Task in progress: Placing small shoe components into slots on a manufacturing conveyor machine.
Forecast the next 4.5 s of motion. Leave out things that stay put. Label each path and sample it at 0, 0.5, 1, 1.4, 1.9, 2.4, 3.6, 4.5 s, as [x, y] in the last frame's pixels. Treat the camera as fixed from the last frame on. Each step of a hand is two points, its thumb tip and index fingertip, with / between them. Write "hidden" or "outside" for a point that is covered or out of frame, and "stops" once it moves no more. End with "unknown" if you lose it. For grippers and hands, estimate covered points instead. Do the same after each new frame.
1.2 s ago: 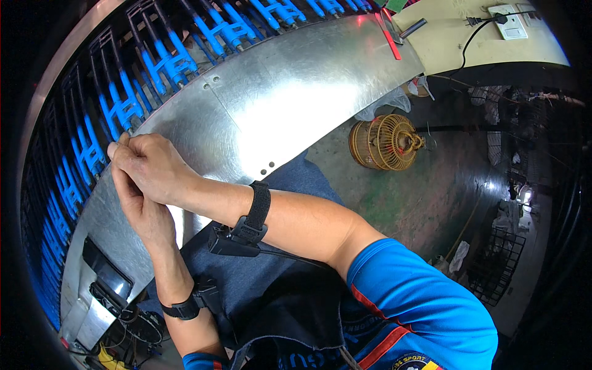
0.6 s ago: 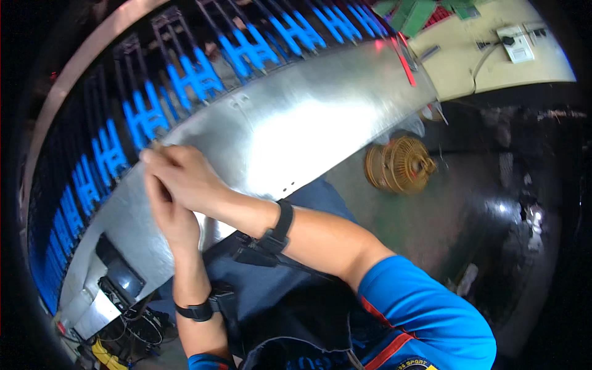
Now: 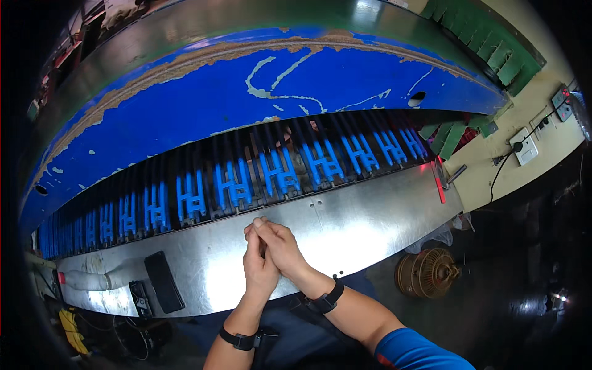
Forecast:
left hand: [271, 241]/[262, 219] [286, 256]/[280, 221] [293, 265]/[279, 242] [288, 262]/[272, 234] [282, 251]/[266, 220] stops
right hand: [256, 220]/[246, 234] [277, 206]/[261, 200] [238, 245]/[232, 224] [241, 238]/[241, 233] stops

